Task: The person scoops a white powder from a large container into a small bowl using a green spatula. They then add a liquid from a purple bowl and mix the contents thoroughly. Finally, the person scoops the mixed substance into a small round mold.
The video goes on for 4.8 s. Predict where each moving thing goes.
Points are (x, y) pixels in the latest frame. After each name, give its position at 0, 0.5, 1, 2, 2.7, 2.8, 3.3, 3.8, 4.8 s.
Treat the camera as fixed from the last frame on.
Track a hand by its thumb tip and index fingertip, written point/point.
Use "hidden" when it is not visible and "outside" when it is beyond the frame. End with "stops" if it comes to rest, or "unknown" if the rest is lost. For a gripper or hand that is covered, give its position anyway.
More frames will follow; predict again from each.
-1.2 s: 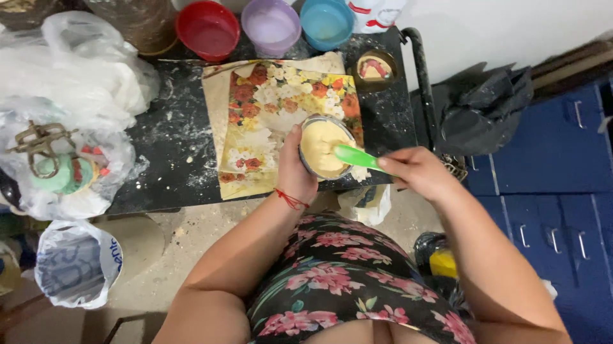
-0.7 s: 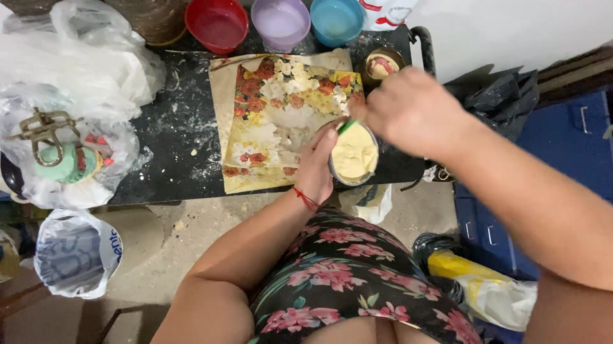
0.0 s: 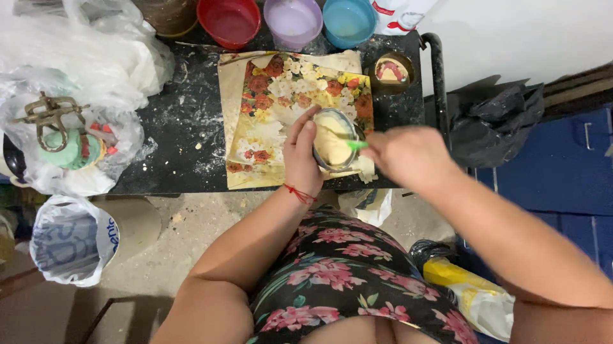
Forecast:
small metal mixing bowl: (333, 140) (331, 133) (294, 133) (321, 128) (296, 126) (301, 127) (333, 142) (322, 133) (309, 124)
green spatula: (355, 144) (355, 152) (366, 143) (336, 161) (363, 142) (363, 140) (346, 146) (335, 162) (372, 140)
left hand: (312, 120)/(316, 106) (295, 118)/(311, 107) (255, 122)/(281, 112) (291, 114)/(300, 100) (257, 118)/(280, 104) (262, 117)/(282, 104) (315, 122)/(319, 107) (300, 116)/(303, 105) (281, 108)/(293, 96)
right hand: (365, 148)/(372, 147) (365, 154)/(361, 163) (375, 152)/(375, 142) (346, 166)/(344, 169) (371, 153)/(370, 142) (372, 153)/(371, 144) (365, 150)/(358, 143) (345, 171)/(341, 166) (378, 151)/(376, 139)

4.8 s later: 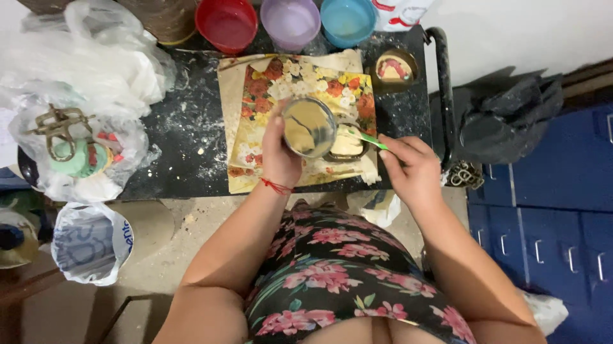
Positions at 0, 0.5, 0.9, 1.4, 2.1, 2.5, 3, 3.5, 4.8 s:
small metal mixing bowl: (307, 127) (327, 139) (328, 133) (290, 130) (294, 135) (303, 132) (286, 142) (215, 166) (178, 140)
green spatula: (372, 141) (355, 141) (341, 164) (364, 142) (369, 145) (379, 146) (336, 152) (267, 165) (175, 139)
left hand: (277, 113)/(290, 99) (312, 127)/(312, 108) (285, 120)/(301, 108) (247, 122)/(264, 108) (250, 125)/(269, 109) (273, 118)/(281, 109) (251, 129)/(276, 120) (182, 155)/(199, 143) (249, 185)/(252, 180)
right hand: (379, 152)/(376, 141) (362, 152)/(358, 141) (354, 170)/(346, 174) (376, 151)/(373, 144) (385, 154)/(375, 145) (395, 155)/(390, 147) (360, 160)/(350, 155) (285, 163)/(288, 164) (346, 133)/(350, 137)

